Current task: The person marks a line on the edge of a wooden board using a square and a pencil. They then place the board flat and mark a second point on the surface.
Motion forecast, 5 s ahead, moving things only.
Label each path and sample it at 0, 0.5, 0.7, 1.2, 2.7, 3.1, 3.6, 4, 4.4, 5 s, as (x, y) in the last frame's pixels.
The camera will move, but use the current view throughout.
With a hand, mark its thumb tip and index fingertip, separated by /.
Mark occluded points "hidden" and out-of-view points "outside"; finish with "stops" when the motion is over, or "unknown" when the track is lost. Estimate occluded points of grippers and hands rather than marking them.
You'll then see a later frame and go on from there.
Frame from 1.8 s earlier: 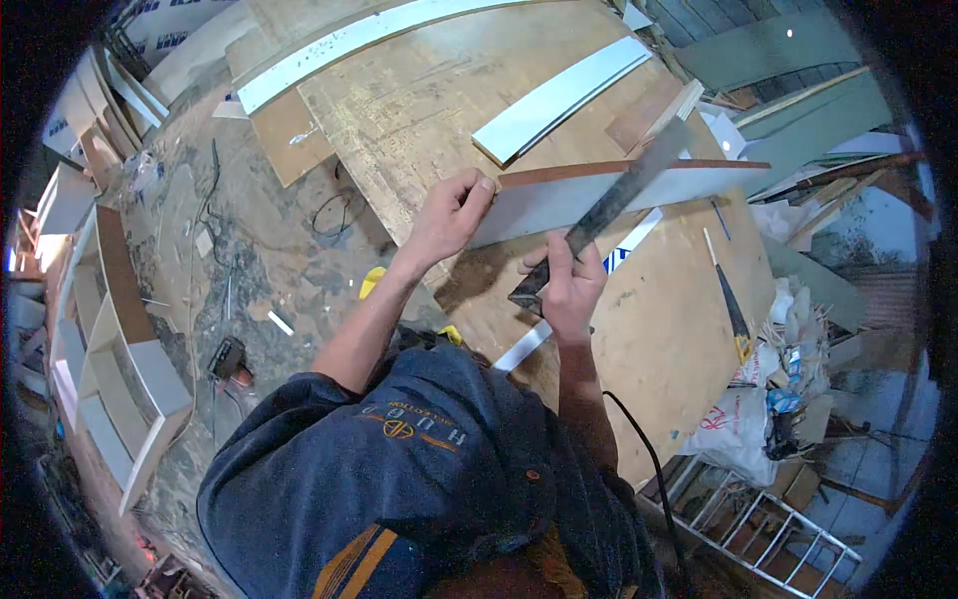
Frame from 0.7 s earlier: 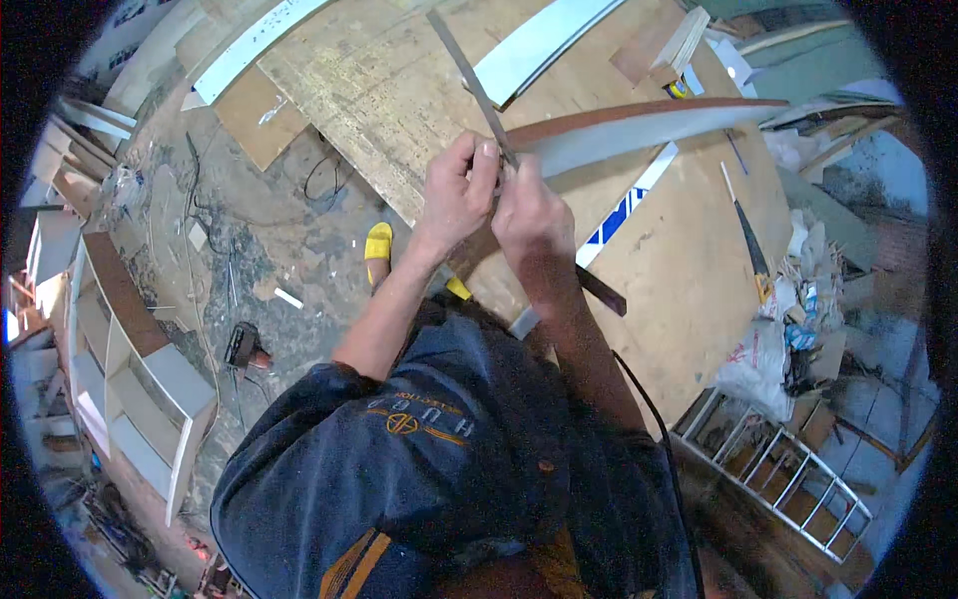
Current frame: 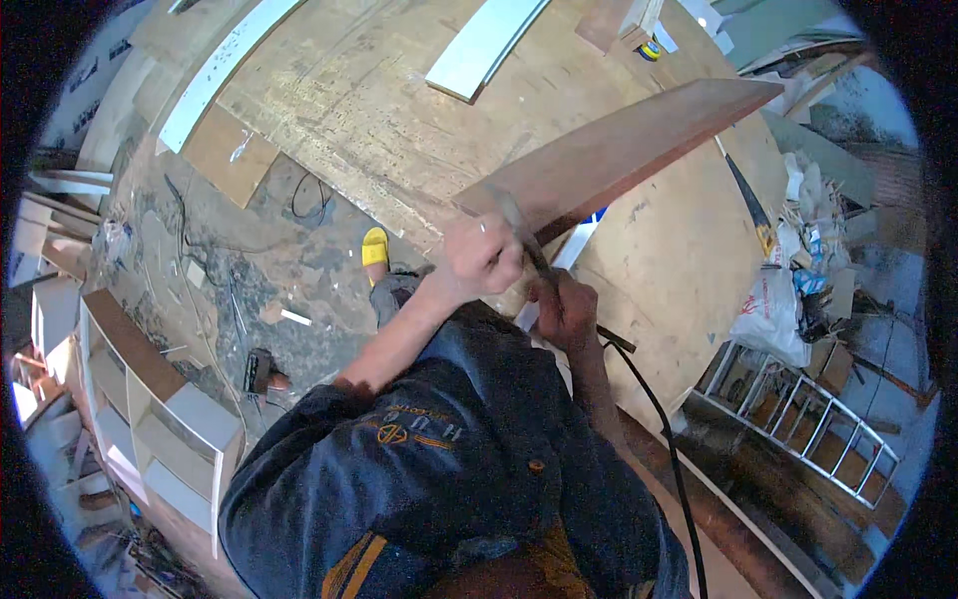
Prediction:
brown and white wooden board: (614, 151) (620, 166) (663, 148) (642, 119) (604, 132) (601, 152) (664, 162) (774, 181) (754, 200) (736, 181)
metal try square: (539, 262) (643, 285) (646, 298) (632, 277) (633, 286) (633, 286) (633, 286) (617, 269) (605, 286) (581, 354)
left hand: (510, 240)/(504, 245) (506, 236)/(503, 250) (483, 199)/(486, 221) (442, 155)/(453, 124) (427, 174)/(437, 181) (484, 221)/(475, 185) (552, 198)/(538, 148) (658, 209)/(693, 184) (671, 262)/(708, 227) (655, 255)/(688, 216)
right hand: (534, 285)/(536, 277) (628, 290)/(620, 285) (619, 287)/(624, 286) (607, 277)/(632, 269) (571, 240)/(559, 239) (589, 244)/(576, 244) (621, 248)/(630, 242) (605, 278)/(619, 278) (594, 292)/(602, 297) (562, 340)/(563, 335)

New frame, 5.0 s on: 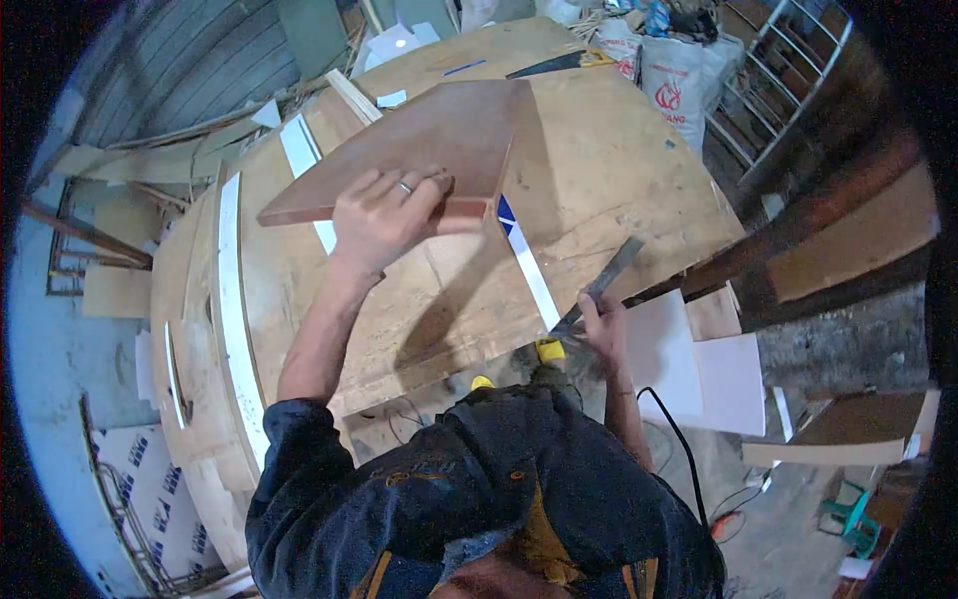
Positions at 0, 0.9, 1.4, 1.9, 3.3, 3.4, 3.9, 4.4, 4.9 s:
brown and white wooden board: (419, 147) (410, 46) (436, 31) (439, 42) (528, 252) (531, 252) (539, 252) (540, 246) (536, 244)
metal try square: (599, 286) (621, 15) outside outside (616, 370) (613, 376) (598, 370) (596, 370) (584, 363)
left hand: (468, 217)/(437, 190) outside outside outside (563, 363)/(590, 334) (563, 362)/(587, 335) (569, 369)/(581, 323) (574, 358)/(583, 334) (582, 358)/(585, 340)
right hand: (585, 296)/(583, 294) outside outside outside (596, 371)/(599, 366) (594, 374)/(598, 370) (583, 373)/(590, 357) (579, 372)/(588, 352) (573, 371)/(576, 358)

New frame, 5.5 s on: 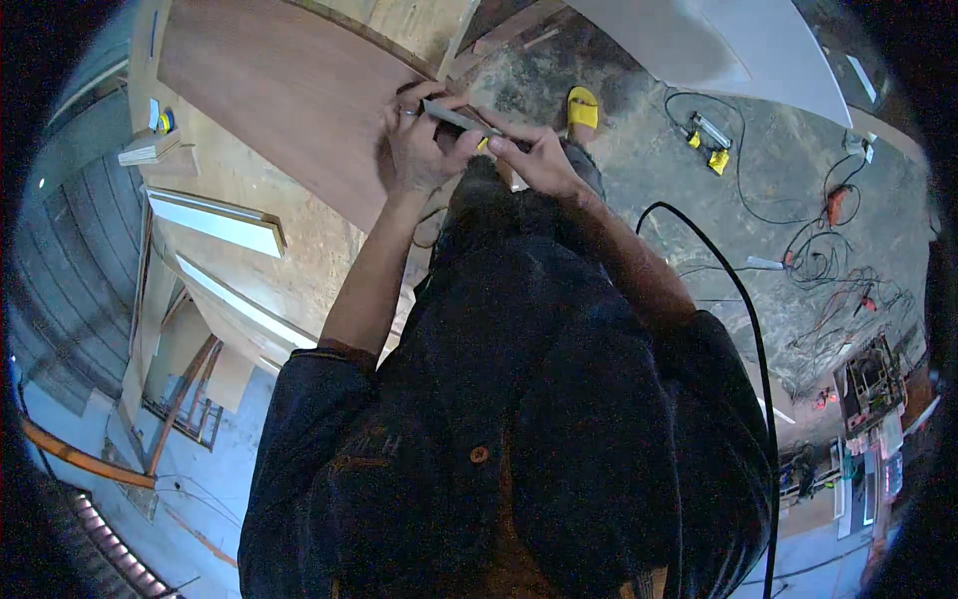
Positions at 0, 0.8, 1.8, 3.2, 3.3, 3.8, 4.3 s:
brown and white wooden board: (284, 99) (302, 83) (324, 74) (332, 68) (325, 68) (294, 106) (300, 67)
metal try square: (482, 130) (482, 138) (476, 140) (482, 149) (486, 149) (503, 143) (490, 150)
left hand: (481, 131)/(459, 100) (481, 139)/(466, 104) (484, 139)/(462, 110) (492, 150)/(456, 115) (492, 149)/(458, 113) (492, 140)/(476, 109) (477, 127)/(458, 103)
right hand: (489, 144)/(482, 117) (482, 152)/(477, 118) (479, 153)/(467, 118) (471, 165)/(478, 134) (473, 167)/(481, 132) (505, 157)/(500, 129) (505, 166)/(499, 140)

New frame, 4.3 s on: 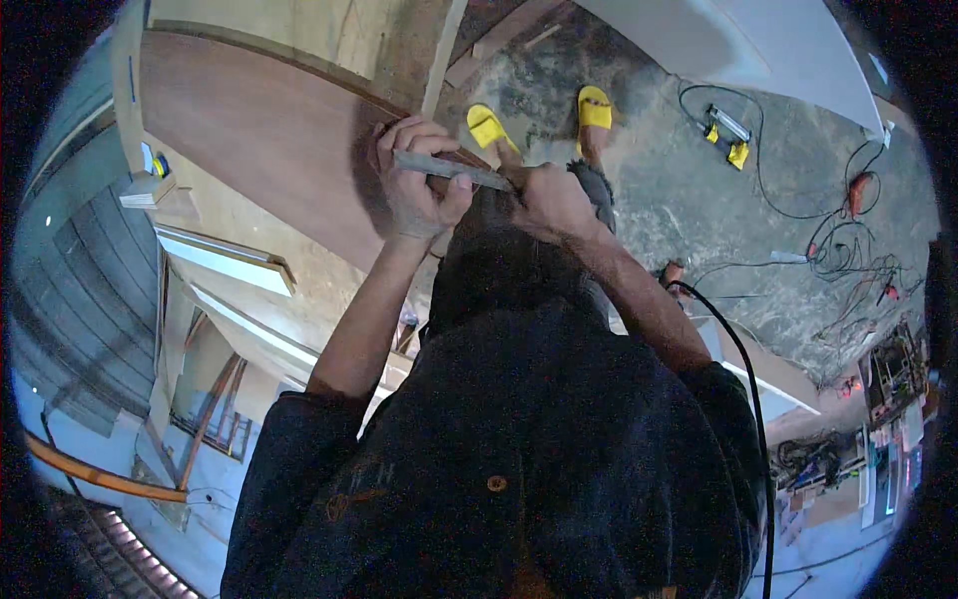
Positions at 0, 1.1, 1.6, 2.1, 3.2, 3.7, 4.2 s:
brown and white wooden board: (266, 127) (282, 165) (280, 162) (272, 160) (278, 167) (272, 166) (265, 147)
metal try square: (494, 181) (478, 159) (478, 123) (503, 114) (519, 111) (506, 121) (508, 121)
left hand: (472, 171)/(450, 141) (492, 170)/(444, 135) (473, 162)/(423, 107) (463, 166)/(430, 106) (478, 168)/(429, 114) (476, 169)/(432, 118) (475, 161)/(438, 112)
right hand: (511, 199)/(502, 169) (476, 165)/(457, 134) (481, 141)/(462, 119) (486, 141)/(486, 129) (492, 129)/(481, 112) (514, 124)/(489, 113) (514, 122)/(499, 113)

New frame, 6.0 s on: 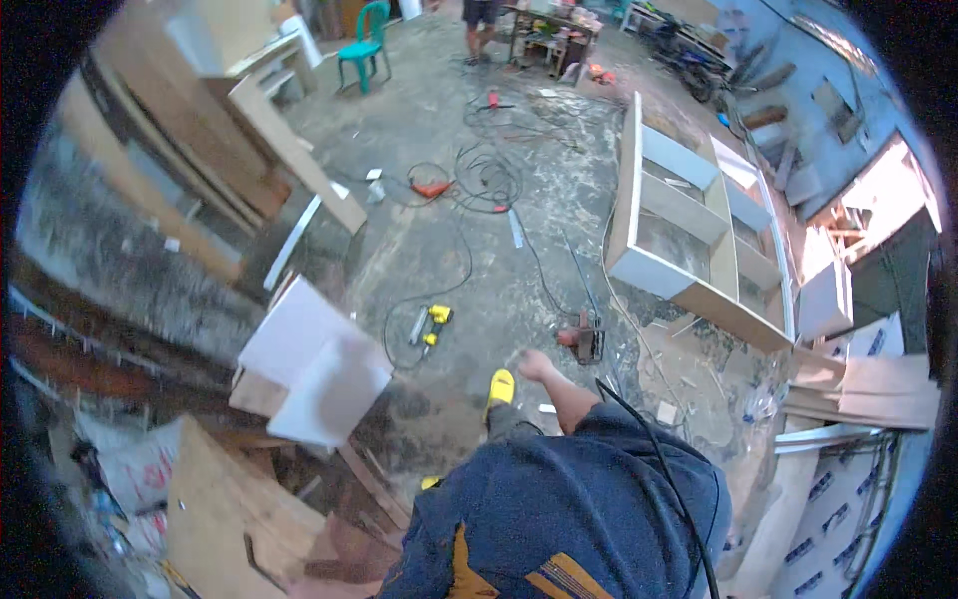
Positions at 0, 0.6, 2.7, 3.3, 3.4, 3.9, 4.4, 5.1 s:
left hand: (264, 505)/(259, 505) (402, 337)/(398, 334) (468, 42)/(463, 46) (445, 76)/(448, 79) (426, 71)/(428, 74) (369, 33)/(369, 36) (390, 32)/(390, 35) (371, 9)/(371, 12)
right hand: (540, 361)/(544, 351) (584, 346)/(584, 348) (566, 99)/(570, 104) (477, 33)/(477, 36) (478, 45)/(479, 48) (454, 43)/(456, 47) (452, 11)/(453, 14) (429, 16)/(430, 17)

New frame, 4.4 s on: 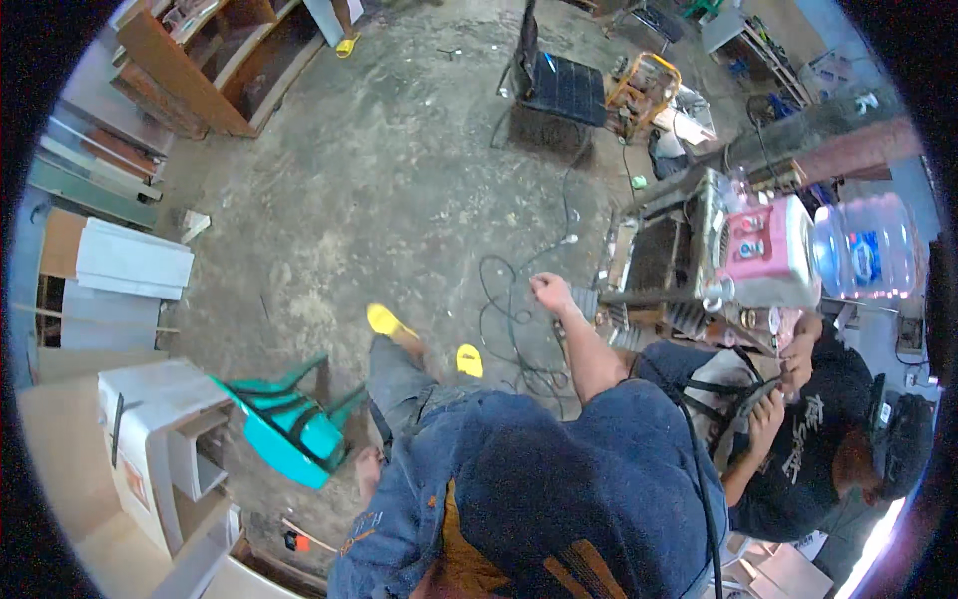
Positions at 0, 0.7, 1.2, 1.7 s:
left hand: (377, 445)/(381, 449) (235, 184)/(240, 190) (304, 121)/(304, 126) (329, 13)/(329, 16)
right hand: (530, 274)/(530, 276) (433, 224)/(439, 225) (451, 44)/(452, 52) (445, 50)/(446, 51)

